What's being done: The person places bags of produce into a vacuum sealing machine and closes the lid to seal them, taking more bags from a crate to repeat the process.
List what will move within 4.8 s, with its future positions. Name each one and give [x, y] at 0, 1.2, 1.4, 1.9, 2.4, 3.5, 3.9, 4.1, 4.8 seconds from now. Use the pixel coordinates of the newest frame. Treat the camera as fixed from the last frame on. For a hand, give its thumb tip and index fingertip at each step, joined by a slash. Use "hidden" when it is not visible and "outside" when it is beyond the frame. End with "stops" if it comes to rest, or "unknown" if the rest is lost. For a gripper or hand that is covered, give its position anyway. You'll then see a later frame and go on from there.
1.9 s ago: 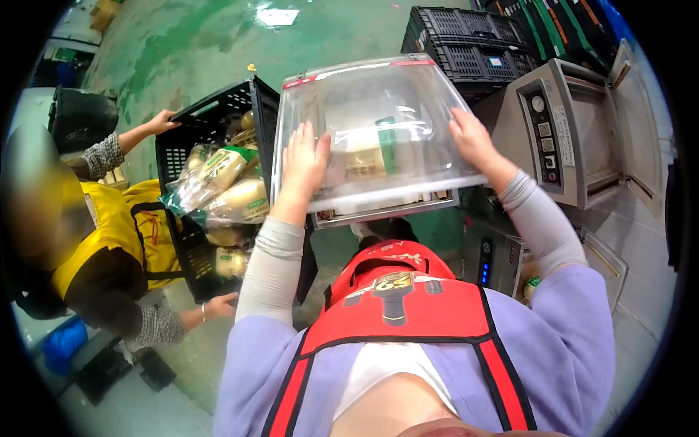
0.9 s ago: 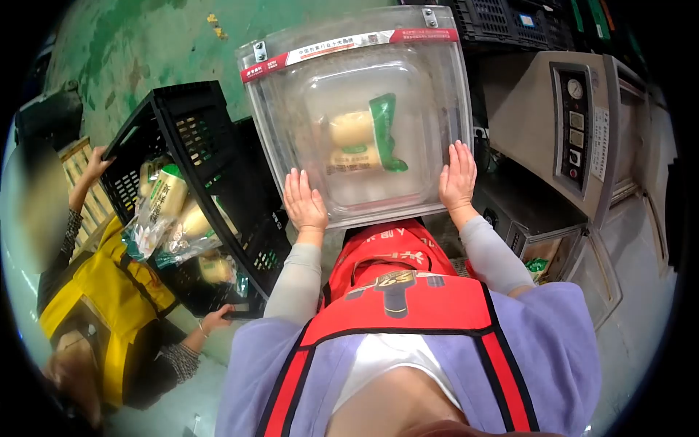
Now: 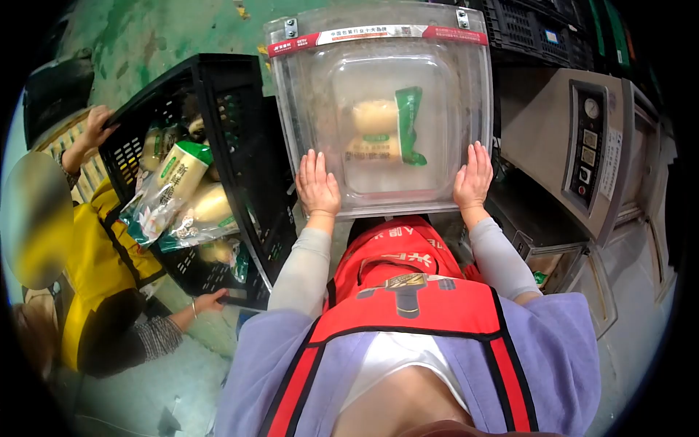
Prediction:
green-trimmed bag of round lotus roots: [540, 279] [540, 279] [540, 279] [540, 279] [540, 279] [532, 285] [494, 323] [400, 345] [206, 297]
left hand: [331, 175]/[320, 154] [330, 275]/[319, 258] [318, 289]/[307, 273] [335, 294]/[333, 280] [469, 281]/[476, 270] [493, 303]/[496, 290] [459, 344]/[458, 338] [381, 361]/[383, 352] [234, 319]/[235, 313]
right hand: [464, 170]/[472, 147] [457, 207]/[456, 190] [452, 221]/[451, 200] [444, 252]/[444, 242] [492, 303]/[496, 298] [543, 290]/[539, 277] [499, 332]/[512, 311] [415, 358]/[413, 330] [200, 294]/[213, 270]

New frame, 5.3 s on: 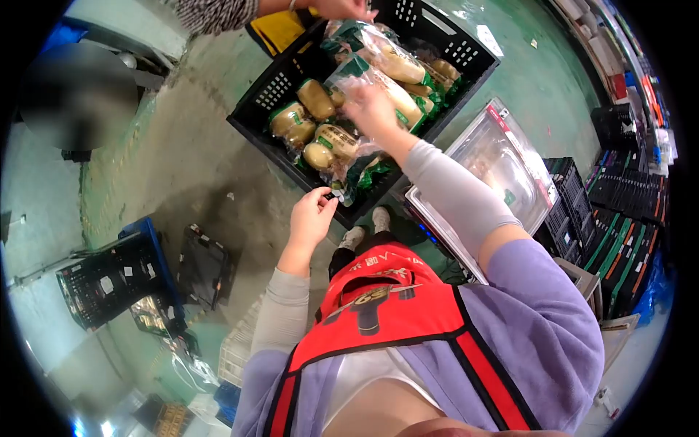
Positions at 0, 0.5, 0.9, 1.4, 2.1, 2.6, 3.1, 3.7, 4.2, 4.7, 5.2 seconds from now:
clear and green bag of lotus root: [382, 94] [370, 95] [409, 136] [522, 324] [504, 401] [507, 412] [511, 406] [496, 407] [460, 402] [434, 391] [431, 387]
left hand: [335, 200]/[327, 191] [339, 185]/[332, 169] [391, 161]/[392, 142] [530, 301]/[528, 304] [522, 388]/[522, 389] [528, 399]/[527, 400] [534, 394]/[533, 395] [525, 396]/[520, 398] [477, 407]/[475, 403] [444, 400]/[443, 396] [438, 398]/[440, 393]
right hand: [348, 106]/[356, 95] [387, 86]/[387, 78] [430, 217]/[444, 220] [525, 369]/[540, 357] [495, 426]/[497, 424] outside [506, 428]/[509, 428] [485, 427]/[485, 426] [441, 412]/[440, 407] [422, 395]/[424, 389] [418, 394]/[420, 389]

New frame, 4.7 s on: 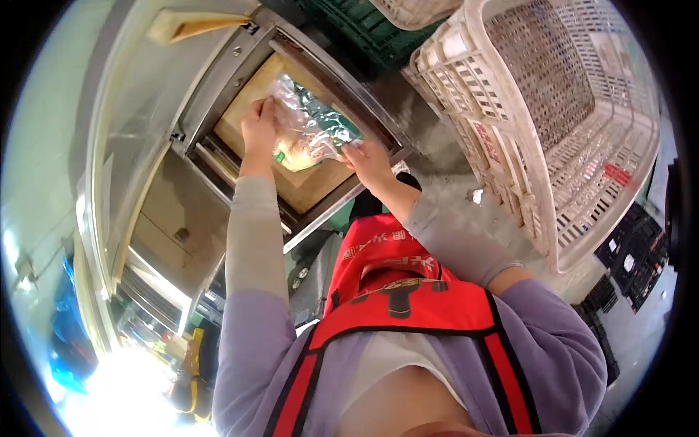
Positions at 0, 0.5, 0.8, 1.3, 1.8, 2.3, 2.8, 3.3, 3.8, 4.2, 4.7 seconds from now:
clear and green bag of lotus root: [308, 129] [312, 116] [313, 114] [306, 126] [313, 114] [315, 114] [313, 115] [314, 111] [312, 110] [313, 109] [301, 110]
left hand: [270, 101]/[276, 108] [282, 80]/[280, 87] [280, 78]/[279, 85] [279, 86]/[275, 90] [287, 74]/[286, 80] [293, 70]/[290, 80] [291, 69]/[287, 77] [294, 68]/[290, 77] [287, 68]/[285, 78] [288, 67]/[284, 76] [282, 109]/[251, 103]
right hand: [344, 147]/[342, 155] [347, 125]/[343, 132] [333, 126]/[328, 131] [325, 141]/[316, 147] [341, 126]/[335, 135] [347, 129]/[341, 140] [352, 121]/[348, 131] [350, 135]/[349, 121] [361, 135]/[357, 121] [362, 134]/[358, 120] [357, 132]/[352, 118]

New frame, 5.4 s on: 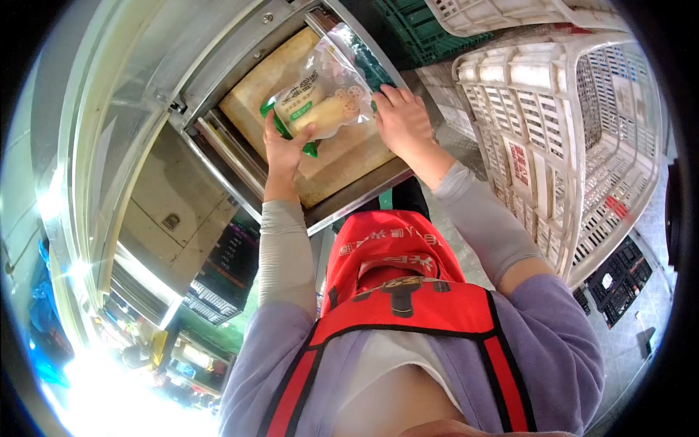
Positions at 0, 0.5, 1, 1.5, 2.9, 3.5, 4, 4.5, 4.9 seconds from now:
clear sealer lid with yellow sticker: [137, 71] [137, 71] [137, 71] [137, 71] [238, 161] [280, 123] [279, 132] [281, 165] [281, 165]
clear and green bag of lotus root: [324, 96] [321, 97] [321, 98] [320, 98] [308, 112] stops
left hand: [313, 127]/[272, 112] [279, 132]/[266, 128] [277, 133]/[266, 128] [280, 126]/[272, 119] [191, 252]/[166, 218] [292, 219]/[264, 200] [289, 220]/[263, 202] [318, 235]/[297, 221] [331, 252]/[312, 233]
right hand: [381, 113]/[379, 95] [377, 116]/[375, 95] [377, 117]/[375, 97] [379, 118]/[378, 98] [322, 116]/[336, 34] [380, 151]/[382, 115] [377, 151]/[378, 117] [377, 151]/[380, 121] [346, 201]/[324, 193]

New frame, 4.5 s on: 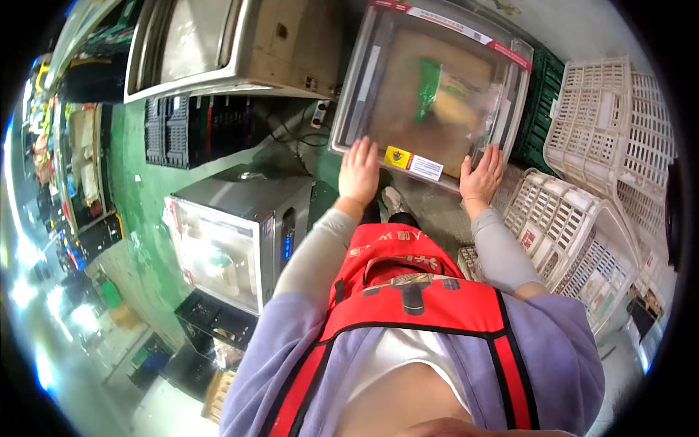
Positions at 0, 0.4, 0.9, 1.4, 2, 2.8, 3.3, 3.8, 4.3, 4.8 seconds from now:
clear and green bag of lotus root: hidden hidden [236, 351] [236, 351] [236, 351] [236, 351] [236, 351] [236, 351] [244, 339] [237, 368]
left hand: [371, 164]/[371, 140] [369, 184]/[372, 157] [334, 294]/[330, 289] [329, 311]/[322, 304] [326, 334]/[324, 330] [274, 362]/[267, 355] [245, 370]/[243, 367] [241, 361]/[242, 360] [244, 349]/[244, 348] [245, 371]/[244, 371]
right hand: [468, 159]/[489, 146] [424, 163]/[423, 143] [406, 161]/[397, 143] [409, 152]/[401, 135] [409, 157]/[411, 146] [314, 259]/[310, 244] [327, 264]/[327, 251] [323, 258]/[326, 248] [320, 290]/[323, 280] [237, 352]/[235, 346]

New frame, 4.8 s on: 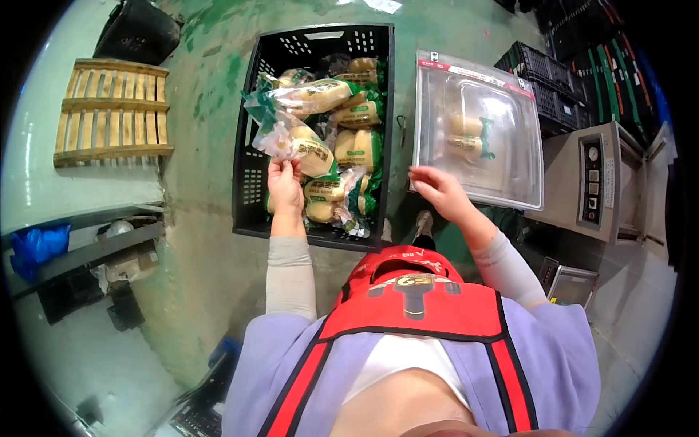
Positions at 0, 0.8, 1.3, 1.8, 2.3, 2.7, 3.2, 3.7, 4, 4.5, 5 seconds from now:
green-trimmed bag of two lotus roots: [465, 139] [465, 139] [465, 139] [452, 136] [463, 138] [391, 150] [325, 156] [338, 149] stops
clear and green bag of lotus root: [295, 142] [381, 177] [413, 213] [469, 215] [459, 226] [445, 248] [416, 248] [473, 194] [488, 152] [459, 150] [464, 147]
left hand: [287, 159]/[286, 156] [304, 215]/[308, 193] [335, 230]/[336, 204] [456, 241]/[453, 238] [452, 249]/[453, 242] [441, 270]/[445, 262] [398, 278]/[398, 270] [455, 197]/[458, 186] [475, 168]/[473, 164] [452, 170]/[451, 168] [469, 164]/[468, 159]
right hand: [418, 184]/[414, 171] [449, 136]/[435, 132] [464, 179]/[455, 182] [465, 137]/[464, 112] [478, 147]/[486, 133] [434, 148]/[421, 124] [338, 149]/[339, 129] [513, 163]/[507, 164] [503, 117]/[500, 121] [426, 106]/[428, 109] [427, 100]/[424, 104]

